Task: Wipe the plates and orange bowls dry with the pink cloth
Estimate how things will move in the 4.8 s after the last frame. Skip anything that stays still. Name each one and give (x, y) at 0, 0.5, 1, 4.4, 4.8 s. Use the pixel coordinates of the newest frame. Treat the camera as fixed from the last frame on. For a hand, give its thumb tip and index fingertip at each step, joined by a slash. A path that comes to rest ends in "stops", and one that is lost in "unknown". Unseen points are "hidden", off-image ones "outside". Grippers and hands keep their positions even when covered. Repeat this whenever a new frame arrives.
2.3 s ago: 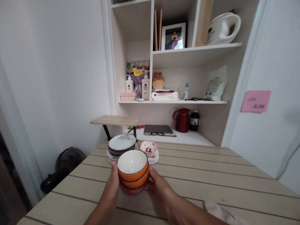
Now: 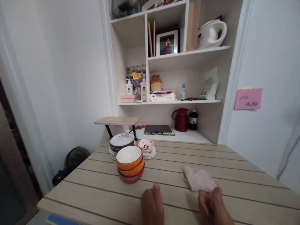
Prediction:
left hand: (158, 185)/(161, 200) (152, 177)/(161, 199) (153, 176)/(159, 199) (132, 173)/(134, 168) (131, 167)/(125, 169)

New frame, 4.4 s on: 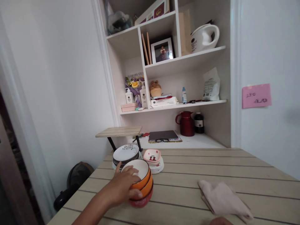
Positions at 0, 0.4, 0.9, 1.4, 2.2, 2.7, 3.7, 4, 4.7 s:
orange bowl with white inside: (137, 173) (139, 174) (140, 165) (215, 194) (237, 176) (226, 181) (185, 171) (187, 171) (183, 169)
pink cloth: (223, 199) (223, 199) (223, 199) (224, 198) (224, 197) (195, 175) (191, 180) (194, 180) (190, 179)
left hand: (140, 196)/(141, 188) (138, 189)/(131, 192) (142, 171)/(139, 176) (223, 218)/(220, 224) (219, 215)/(220, 198) (195, 180)/(194, 176) (187, 191)/(186, 168) (190, 193)/(202, 177) (189, 185)/(195, 177)

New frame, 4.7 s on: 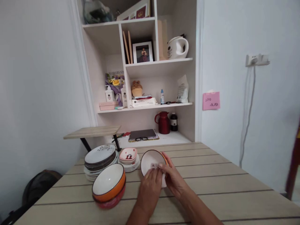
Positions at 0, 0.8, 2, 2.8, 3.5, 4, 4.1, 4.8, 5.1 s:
orange bowl with white inside: (154, 165) (155, 166) (158, 165) (157, 167) (157, 165) (157, 164) (155, 163) (162, 169) (154, 166)
left hand: (158, 178)/(163, 170) (159, 179)/(163, 174) (162, 182)/(169, 174) (162, 182)/(168, 173) (161, 182)/(168, 172) (160, 180)/(163, 174) (157, 179)/(162, 171) (164, 183)/(167, 178) (160, 181)/(163, 173)
right hand: (161, 163)/(161, 153) (162, 166)/(162, 152) (164, 164)/(163, 153) (163, 165)/(161, 153) (163, 163)/(162, 151) (165, 164)/(166, 149) (162, 165)/(163, 151) (167, 164)/(165, 151) (159, 168)/(160, 155)

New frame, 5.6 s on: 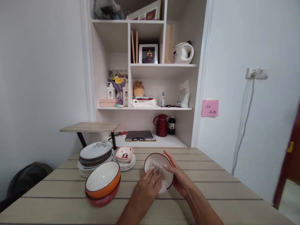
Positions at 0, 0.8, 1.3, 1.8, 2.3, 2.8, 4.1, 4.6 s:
orange bowl with white inside: (158, 171) (161, 171) (155, 167) (152, 165) (157, 170) (153, 167) (158, 172) (154, 168)
left hand: (159, 184)/(161, 179) (159, 185)/(163, 180) (155, 180)/(160, 175) (155, 181)/(161, 171) (159, 184)/(163, 177) (157, 183)/(163, 174) (159, 181)/(160, 176) (155, 180)/(159, 172)
right hand: (165, 164)/(164, 151) (167, 163)/(164, 151) (166, 161)/(169, 149) (159, 164)/(159, 153) (166, 163)/(165, 150) (161, 164)/(158, 155) (164, 163)/(165, 151) (161, 166)/(164, 151)

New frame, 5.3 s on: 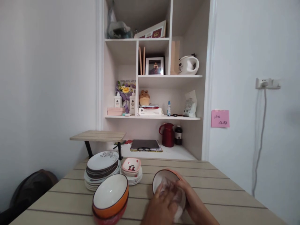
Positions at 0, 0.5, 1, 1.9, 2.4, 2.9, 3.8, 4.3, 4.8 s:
orange bowl with white inside: (169, 189) (163, 185) (174, 190) (172, 181) (170, 185) (166, 187) (161, 191) (162, 192) (162, 187)
pink cloth: (170, 194) (163, 189) (167, 189) (164, 188) (148, 183) (153, 183) (149, 187) (147, 185) (154, 206)
left hand: (177, 208)/(177, 199) (175, 206)/(176, 193) (174, 202)/(174, 198) (163, 197)/(166, 190) (149, 181)/(142, 170) (152, 184)/(150, 170) (150, 193)/(153, 178) (154, 186)/(153, 178) (157, 184)/(154, 181)
right hand: (174, 181)/(169, 169) (171, 182)/(167, 172) (178, 181)/(171, 169) (180, 180)/(183, 168) (179, 183)/(174, 165) (179, 193)/(165, 172) (170, 193)/(156, 180) (169, 189)/(162, 177) (172, 184)/(171, 170)

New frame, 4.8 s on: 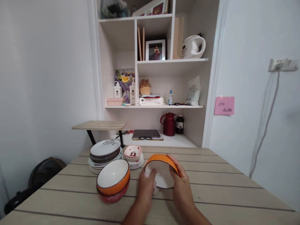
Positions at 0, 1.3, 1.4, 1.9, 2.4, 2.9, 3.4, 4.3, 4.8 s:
orange bowl with white inside: (161, 171) (163, 167) (162, 167) (163, 170) (164, 170) (165, 171) (171, 169) (162, 170) (163, 169)
pink cloth: (154, 186) (154, 184) (155, 186) (149, 172) (149, 172) (151, 170) (150, 172) (148, 176) (149, 178)
left hand: (156, 168)/(154, 165) (156, 168)/(153, 161) (156, 167)/(153, 162) (146, 178)/(150, 161) (151, 173)/(153, 162) (157, 174)/(151, 159) unknown
right hand: (172, 168)/(170, 156) (173, 171)/(169, 156) (171, 167)/(169, 155) (174, 175)/(167, 156) (176, 175)/(167, 160) (174, 169)/(169, 159) (180, 166)/(174, 157) (175, 177)/(166, 159) (175, 177)/(167, 160)

